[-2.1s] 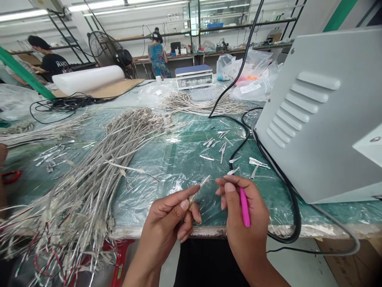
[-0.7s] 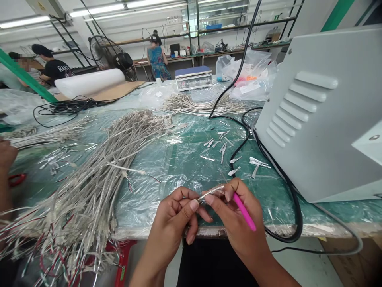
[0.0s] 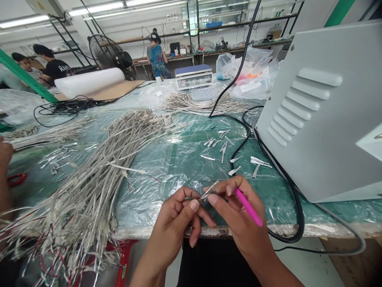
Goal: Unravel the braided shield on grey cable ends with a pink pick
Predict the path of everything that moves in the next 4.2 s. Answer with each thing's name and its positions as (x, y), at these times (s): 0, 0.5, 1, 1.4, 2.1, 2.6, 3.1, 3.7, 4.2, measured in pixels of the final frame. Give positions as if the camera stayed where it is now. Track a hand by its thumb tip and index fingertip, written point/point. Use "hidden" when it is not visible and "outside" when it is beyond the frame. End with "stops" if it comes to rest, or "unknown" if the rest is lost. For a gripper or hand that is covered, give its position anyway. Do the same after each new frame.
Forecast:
pink pick: (247, 206) (242, 207) (244, 209) (244, 210) (236, 216) (251, 216) (249, 196) (241, 205) (230, 217)
grey braided cable: (201, 199) (203, 202) (201, 202) (200, 202) (198, 197) (197, 195) (190, 194) (194, 194) (187, 193)
left hand: (198, 199)/(200, 204) (202, 203)/(203, 207) (198, 202)/(201, 205) (198, 202)/(201, 206) (199, 194)/(201, 202) (197, 192)/(200, 200) (193, 191)/(193, 196) (193, 193)/(196, 198) (186, 191)/(193, 191)
right hand: (212, 195)/(229, 198) (207, 199)/(225, 199) (209, 198)/(228, 202) (211, 199)/(227, 203) (209, 199)/(221, 204) (219, 202)/(235, 205) (227, 186)/(232, 179) (210, 194)/(219, 192) (204, 203)/(206, 201)

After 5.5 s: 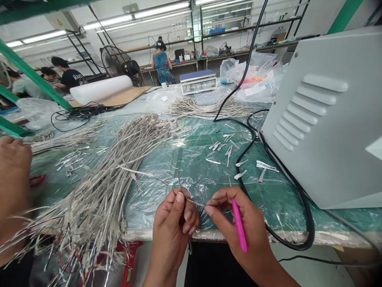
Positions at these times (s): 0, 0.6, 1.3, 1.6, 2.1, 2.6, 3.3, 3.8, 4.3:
pink pick: (238, 222) (239, 240) (233, 205) (228, 210) (216, 224) (209, 212) hidden hidden hidden
grey braided cable: (181, 194) (176, 191) (175, 191) (174, 191) (171, 193) (176, 192) (174, 194) (178, 194) (177, 188)
left hand: (183, 190)/(189, 199) (177, 188)/(182, 194) (176, 191)/(182, 196) (175, 191)/(182, 195) (171, 190)/(175, 194) (176, 190)/(182, 197) (176, 191)/(183, 196) (180, 193)/(187, 201) (179, 189)/(184, 195)
right hand: (208, 209)/(213, 202) (210, 233)/(216, 234) (237, 192)/(231, 173) (229, 191)/(229, 168) (206, 202)/(192, 189) (200, 198)/(188, 190) (210, 202)/(196, 182) (214, 212)/(202, 224) unknown

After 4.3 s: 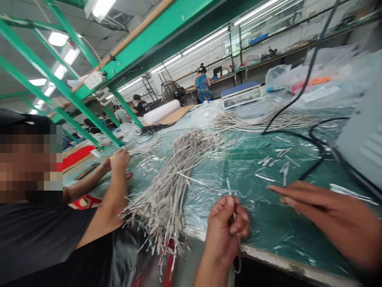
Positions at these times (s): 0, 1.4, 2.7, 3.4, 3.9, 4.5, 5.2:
pink pick: hidden (270, 219) (274, 228) (267, 221) (263, 216) (266, 215) (286, 222)
grey braided cable: (231, 197) (231, 203) (241, 207) (246, 213) (238, 206) (242, 208) (236, 203)
left hand: (233, 198)/(238, 204) (230, 198)/(236, 202) (243, 206)/(245, 210) (244, 210)/(245, 216) (235, 198)/(241, 202) (243, 206)/(243, 206) (238, 205)/(243, 212)

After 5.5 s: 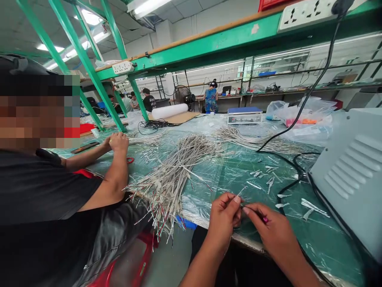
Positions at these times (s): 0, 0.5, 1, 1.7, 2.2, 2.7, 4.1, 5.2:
pink pick: (263, 218) (262, 220) (267, 217) (274, 212) (273, 211) (275, 212) (274, 211) (269, 213)
grey braided cable: (239, 199) (235, 195) (241, 193) (245, 198) (250, 210) (249, 208) (249, 205) (251, 207)
left hand: (239, 197)/(242, 204) (237, 192)/(238, 197) (242, 192)/(240, 201) (249, 200)/(248, 203) (258, 214)/(254, 214) (254, 209)/(252, 211) (250, 206)/(250, 202) (257, 211)/(248, 201)
right hand: (243, 209)/(240, 213) (245, 210)/(241, 215) (259, 201)/(249, 194) (260, 201)/(254, 196) (259, 202)/(254, 208) (261, 199)/(253, 203) (261, 199)/(256, 210) (254, 209)/(254, 212)

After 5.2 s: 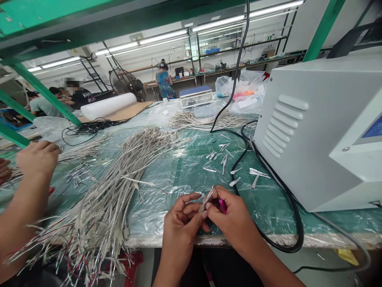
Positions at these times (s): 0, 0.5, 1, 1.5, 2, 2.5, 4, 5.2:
pink pick: (222, 204) (224, 211) (211, 209) (209, 211) hidden hidden hidden (223, 209)
grey braided cable: (204, 205) (193, 201) (191, 204) (190, 205) (190, 203) (190, 203) (192, 204) (205, 208)
left hand: (209, 209)/(201, 198) (201, 206)/(194, 199) (199, 203)/(192, 204) (198, 203)/(191, 203) (198, 204)/(191, 204) (198, 204)/(190, 205) (197, 206)/(190, 207) (206, 213)/(208, 213)
right hand: (208, 205)/(208, 209) (209, 200)/(199, 191) (206, 209)/(195, 201) (205, 210)/(193, 203) (206, 210)/(194, 202) (206, 209)/(194, 202) (208, 210)/(195, 202) (209, 204)/(213, 216)

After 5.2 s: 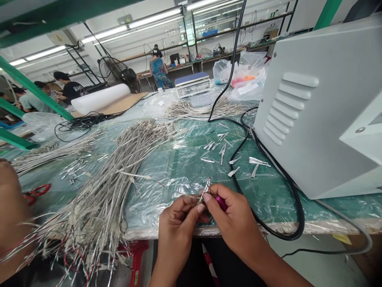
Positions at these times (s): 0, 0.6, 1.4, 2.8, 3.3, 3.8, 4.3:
pink pick: (220, 201) (231, 194) (222, 202) (222, 203) (226, 203) (222, 203) (221, 203)
silver foil strip: (207, 187) (201, 192) (208, 193) (207, 192) (220, 180) stops
left hand: (203, 205)/(205, 205) (199, 206)/(196, 206) (200, 207)/(197, 204) (193, 202)/(196, 199) (195, 204)/(197, 201) (197, 206)/(193, 207) (196, 205)/(192, 210)
right hand: (206, 195)/(211, 208) (218, 185)/(209, 183) (203, 197)/(201, 206) (203, 199)/(208, 212) (206, 196)/(201, 196) (203, 200)/(200, 203) (203, 202)/(202, 207)

